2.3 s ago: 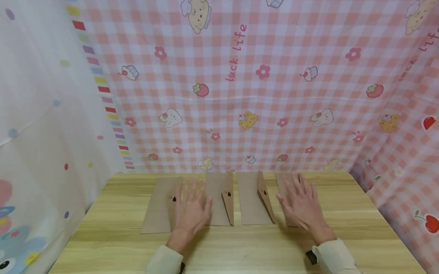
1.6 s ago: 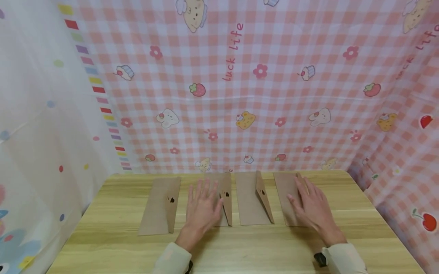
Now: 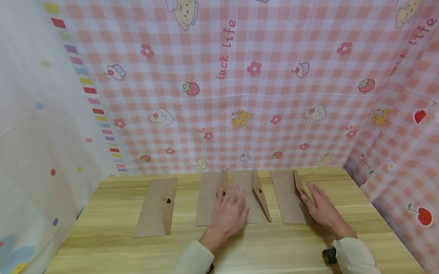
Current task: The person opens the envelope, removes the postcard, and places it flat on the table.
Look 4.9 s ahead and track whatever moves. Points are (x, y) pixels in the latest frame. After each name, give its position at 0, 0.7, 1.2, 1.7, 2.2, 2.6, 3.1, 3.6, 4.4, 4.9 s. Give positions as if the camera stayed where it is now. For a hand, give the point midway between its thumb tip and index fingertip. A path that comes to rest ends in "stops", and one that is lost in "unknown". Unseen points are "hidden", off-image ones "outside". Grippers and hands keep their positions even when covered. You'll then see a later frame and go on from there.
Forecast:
left hand: (245, 194) (268, 205) (283, 215) (290, 221) (291, 223) (290, 225) (290, 227) stops

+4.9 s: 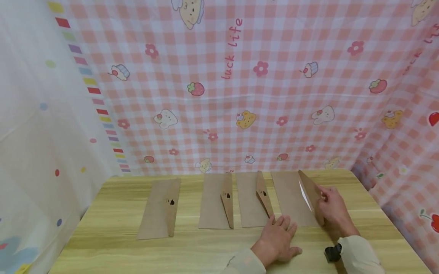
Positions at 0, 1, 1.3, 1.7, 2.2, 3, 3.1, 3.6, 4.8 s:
right hand: (313, 189) (306, 192) (305, 191) (305, 191) (304, 192) (305, 192) (306, 192) (305, 192) (310, 194)

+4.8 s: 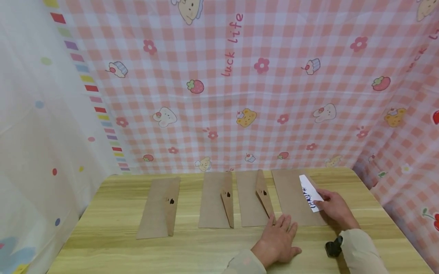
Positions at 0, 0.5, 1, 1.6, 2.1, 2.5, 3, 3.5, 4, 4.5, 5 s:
white postcard with blue print: (309, 194) (311, 195) (311, 195) (311, 195) (312, 195) (313, 196) (314, 196) (315, 197) (316, 197) (318, 198) (320, 199)
right hand: (310, 193) (312, 193) (308, 194) (310, 195) (313, 194) (314, 193) (317, 191) (318, 189) (318, 189) (320, 191) (323, 192)

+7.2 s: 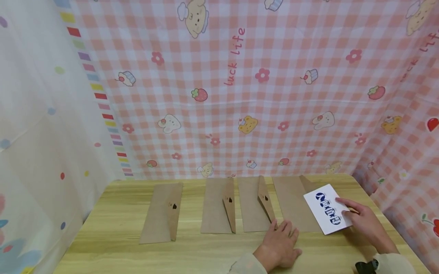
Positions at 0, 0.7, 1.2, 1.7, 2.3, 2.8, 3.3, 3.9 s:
white postcard with blue print: (329, 209) (332, 210) (334, 212) (334, 218) (334, 229) (336, 236) (335, 247) (333, 253)
right hand: (333, 201) (335, 203) (335, 206) (334, 210) (332, 215) (330, 223) (330, 231) (329, 236)

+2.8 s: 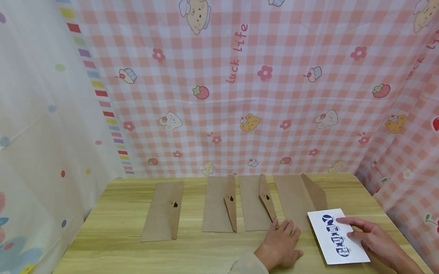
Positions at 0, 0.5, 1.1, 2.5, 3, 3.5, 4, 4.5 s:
white postcard with blue print: (338, 236) (336, 246) (334, 252) (329, 254) stops
right hand: (332, 222) (332, 230) (331, 236) (325, 241) stops

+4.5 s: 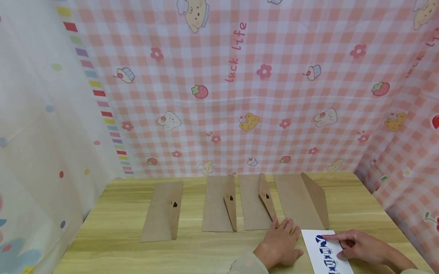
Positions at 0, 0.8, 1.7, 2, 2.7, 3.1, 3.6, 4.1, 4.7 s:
left hand: (298, 235) (298, 235) (284, 219) (275, 216) (264, 213) unknown
right hand: (323, 241) (322, 240) (316, 213) (306, 206) (283, 200) (273, 199) (263, 201) stops

